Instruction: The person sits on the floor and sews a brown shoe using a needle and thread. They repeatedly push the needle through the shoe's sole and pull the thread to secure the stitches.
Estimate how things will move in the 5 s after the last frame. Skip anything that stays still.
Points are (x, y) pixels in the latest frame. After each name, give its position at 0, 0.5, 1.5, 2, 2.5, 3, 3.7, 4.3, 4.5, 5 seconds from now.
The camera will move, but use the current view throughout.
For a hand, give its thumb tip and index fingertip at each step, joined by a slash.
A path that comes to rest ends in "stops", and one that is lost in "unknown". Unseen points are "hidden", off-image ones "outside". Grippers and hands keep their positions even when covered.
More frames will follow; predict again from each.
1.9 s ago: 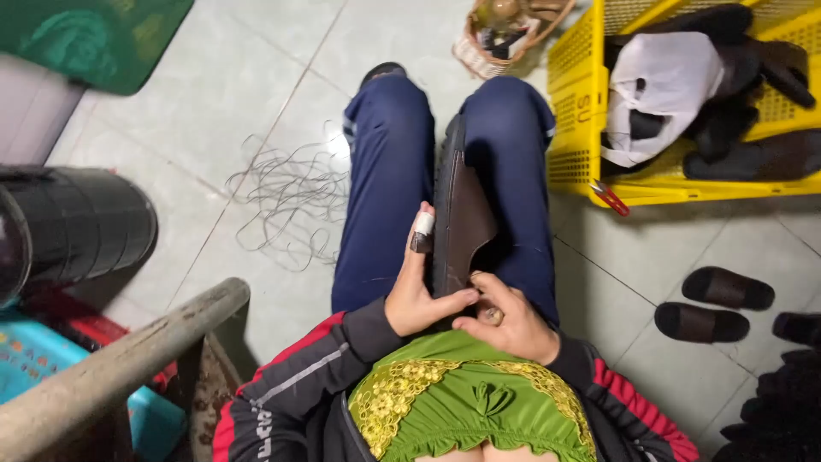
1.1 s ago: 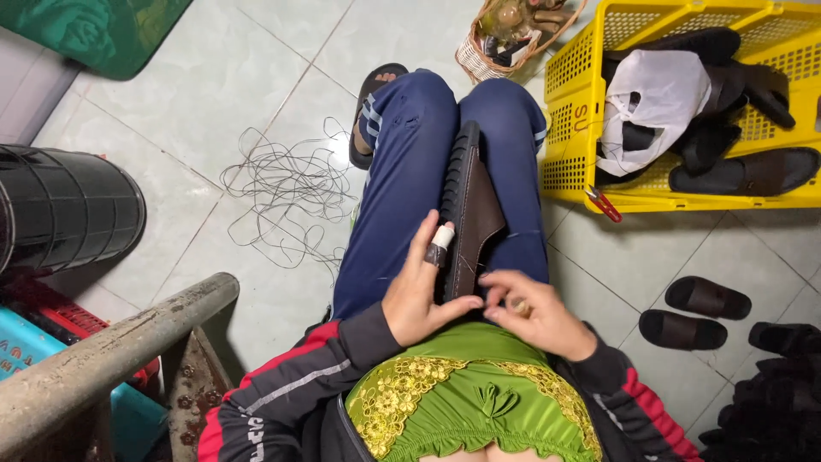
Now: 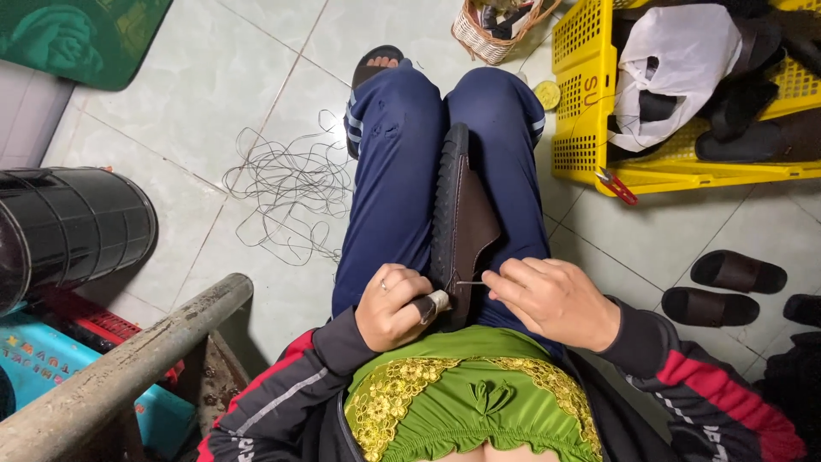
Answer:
wooden-handled sewing awl: (489, 285) (490, 285) (501, 267) (498, 280) (499, 287) hidden hidden (511, 290) (517, 298) (517, 302)
thin dark sewing thread: (457, 281) (461, 281) (464, 267) (480, 278) (468, 274) (490, 277) (502, 252) (484, 270) (476, 278) (468, 280)
left hand: (448, 301)/(439, 300) (454, 301)/(444, 291) (452, 300)/(451, 288) (491, 301)/(481, 258) (483, 288)/(450, 220) (481, 293)/(449, 220) (486, 314)/(467, 242) (473, 320)/(455, 254) (454, 323)/(444, 267) (434, 289)/(432, 303)
right hand: (497, 289)/(483, 277) (500, 290)/(490, 277) (507, 277)/(502, 262) (500, 289)/(499, 277) (503, 295)/(494, 283) (556, 316)/(550, 296) (530, 245)/(529, 246) (489, 295)/(486, 258) (501, 306)/(494, 279) (497, 309)/(490, 298)

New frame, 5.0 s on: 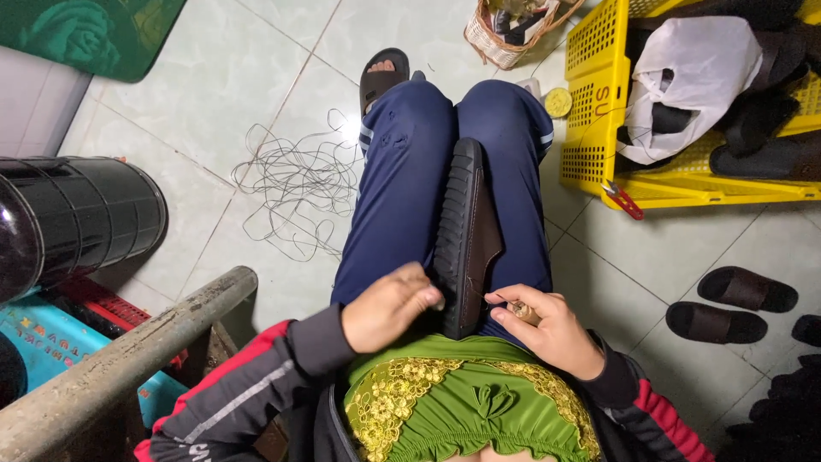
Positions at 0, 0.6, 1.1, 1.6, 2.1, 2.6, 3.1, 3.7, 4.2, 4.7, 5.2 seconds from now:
wooden-handled sewing awl: (518, 309) (511, 302) (522, 291) (498, 277) (497, 274) (479, 277) (484, 280) (490, 287) (499, 283) (481, 282) (486, 280)
thin dark sewing thread: (470, 285) (429, 254) (399, 238) (381, 232) (381, 232) hidden hidden hidden hidden hidden (441, 276)
left hand: (435, 293)/(433, 307) (406, 142)/(447, 181) (332, 188)/(310, 174) (463, 289)/(451, 210) (462, 296)/(455, 215) (464, 300)/(456, 220) (465, 301)/(460, 225) (455, 300)/(446, 224) (457, 307)/(444, 240) (460, 307)/(447, 231) (439, 271)/(445, 257)
right hand: (498, 315)/(491, 304) (486, 307)/(478, 300) (504, 293)/(495, 273) (501, 282)/(478, 259) (510, 282)/(476, 263) (476, 283)/(467, 256) (483, 292)/(471, 267) (500, 296)/(472, 266) (495, 291)/(465, 267) (480, 289)/(465, 266) (479, 286)/(470, 260)

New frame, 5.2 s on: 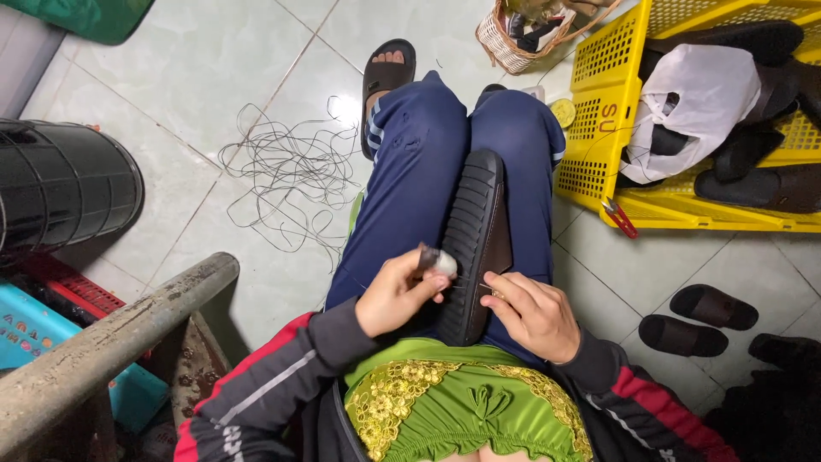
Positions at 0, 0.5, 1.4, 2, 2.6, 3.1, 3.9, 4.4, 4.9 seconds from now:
wooden-handled sewing awl: (495, 293) (559, 285) (507, 299) (530, 309) (522, 308) (513, 290) (504, 289) (500, 291) (491, 293)
thin dark sewing thread: (449, 285) (502, 275) (487, 294) (469, 295) (469, 266) (404, 226) hidden hidden hidden
left hand: (445, 279)/(453, 266) (461, 282)/(460, 267) (487, 306)/(475, 306) (466, 309)/(451, 312) (457, 188)/(480, 220) (480, 302)/(484, 222) (477, 310)/(480, 227) (478, 311)/(481, 230) (460, 314)/(461, 231)
right hand: (486, 298)/(481, 271) (565, 294)/(528, 268) (516, 303)/(504, 295) (504, 327)/(517, 263) (498, 303)/(494, 298) (518, 295)/(493, 270) (500, 299)/(481, 269) (498, 300)/(483, 270) (494, 297)/(472, 270)

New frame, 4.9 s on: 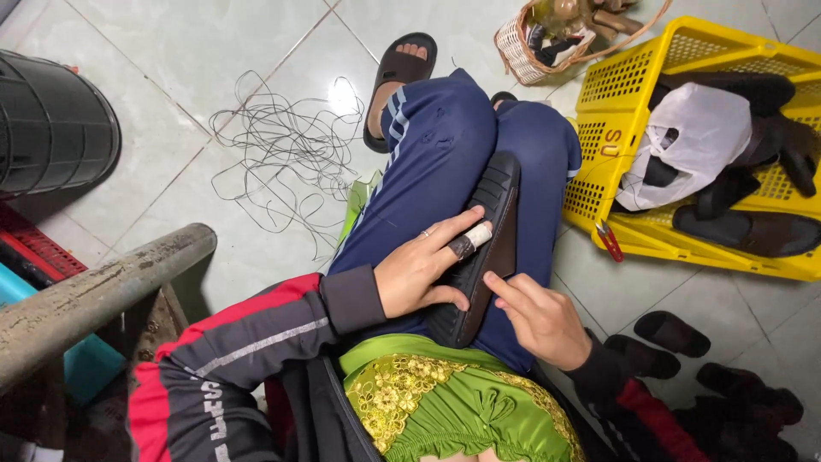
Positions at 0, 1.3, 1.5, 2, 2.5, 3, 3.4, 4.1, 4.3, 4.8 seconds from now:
brown slide sandal with black sole: (484, 249) (479, 252) (488, 249) (495, 235) (499, 241) stops
wooden-handled sewing awl: (500, 294) (557, 305) (526, 312) (516, 292) (515, 295) (513, 297) (524, 298) (524, 301) (512, 292) (524, 301)
thin dark sewing thread: hidden (504, 285) (459, 285) (505, 285) (529, 293) (506, 289) (508, 287) (505, 288) (501, 284) (528, 302)
left hand: (470, 312)/(482, 229) (452, 280)/(459, 261) (440, 295)/(449, 274) (497, 310)/(496, 299) (492, 298)/(481, 292) (498, 301)/(488, 295) (499, 305)/(483, 297) (488, 306)/(487, 296) (499, 307)/(486, 301) (489, 310)/(486, 300)
right hand: (501, 298)/(484, 269) (562, 315)/(534, 276) (534, 323)/(502, 290) (524, 305)/(522, 288) (606, 303)/(602, 288) (518, 303)/(508, 293) (523, 305)/(517, 288) (518, 311)/(518, 289) (516, 299)/(510, 284) (610, 343)/(582, 333)

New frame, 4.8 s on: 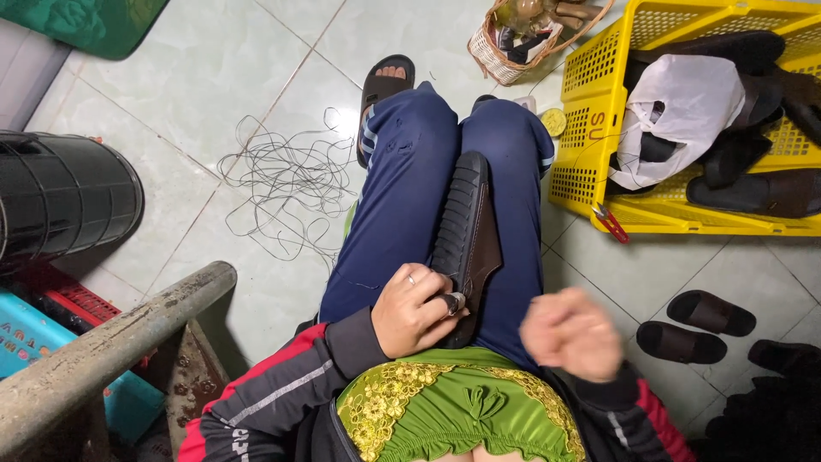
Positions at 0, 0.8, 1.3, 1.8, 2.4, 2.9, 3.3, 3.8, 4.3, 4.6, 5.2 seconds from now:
wooden-handled sewing awl: (501, 299) (521, 312) (517, 302) (500, 285) (474, 285) (482, 284) (482, 281) (559, 288) (522, 297) (511, 294) (526, 281)
thin dark sewing thread: (488, 298) (450, 282) (403, 232) hidden hidden hidden (445, 274) (510, 266) (488, 283) (482, 282) (484, 275)
left hand: (464, 311)/(459, 301) (438, 249)/(469, 256) (390, 176)/(374, 182) (466, 301)/(466, 207) (459, 306)/(464, 216) (438, 304)/(449, 295) (446, 280)/(446, 245) (442, 282)/(456, 250) (454, 302)/(465, 274) (471, 296)/(460, 268) (476, 296)/(447, 226)
right hand: (578, 329)/(550, 322) (497, 314)/(489, 303) (504, 310)/(498, 280) (498, 289)/(474, 263) (467, 287)/(464, 262) (476, 292)/(473, 267) (476, 290)/(475, 264) (567, 302)/(539, 264) (518, 306)/(516, 288) (481, 306)/(492, 278) (499, 277)/(505, 252)

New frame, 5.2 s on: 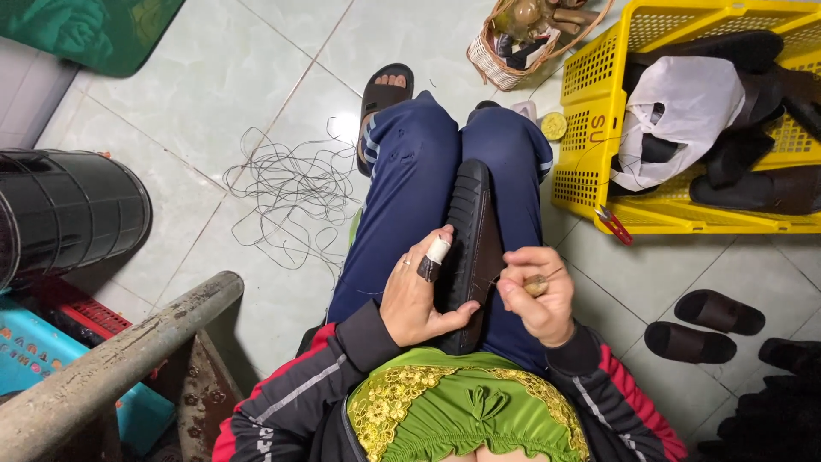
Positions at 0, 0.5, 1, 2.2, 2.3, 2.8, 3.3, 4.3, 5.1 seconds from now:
wooden-handled sewing awl: (531, 286) (520, 307) (503, 288) (530, 313) (530, 311) (528, 295) (508, 283) (496, 285) (501, 290)
thin dark sewing thread: (489, 281) (488, 282) (478, 281) (456, 265) (457, 259) (417, 218) hidden hidden (455, 278)
left hand: (481, 303)/(450, 233) (481, 303)/(475, 286) (477, 306)/(476, 293) (435, 187)/(479, 217) (452, 163)/(492, 202) (361, 132)/(352, 109) (471, 297)/(471, 214) (469, 296)/(448, 262) (453, 283)/(450, 250)
right hand: (504, 283)/(509, 258) (496, 310)/(498, 267) (506, 296)/(498, 277) (505, 318)/(496, 307) (504, 315)/(494, 305) (511, 300)/(500, 266) (509, 286)/(480, 260) (492, 294)/(491, 267) (500, 289)/(480, 267)

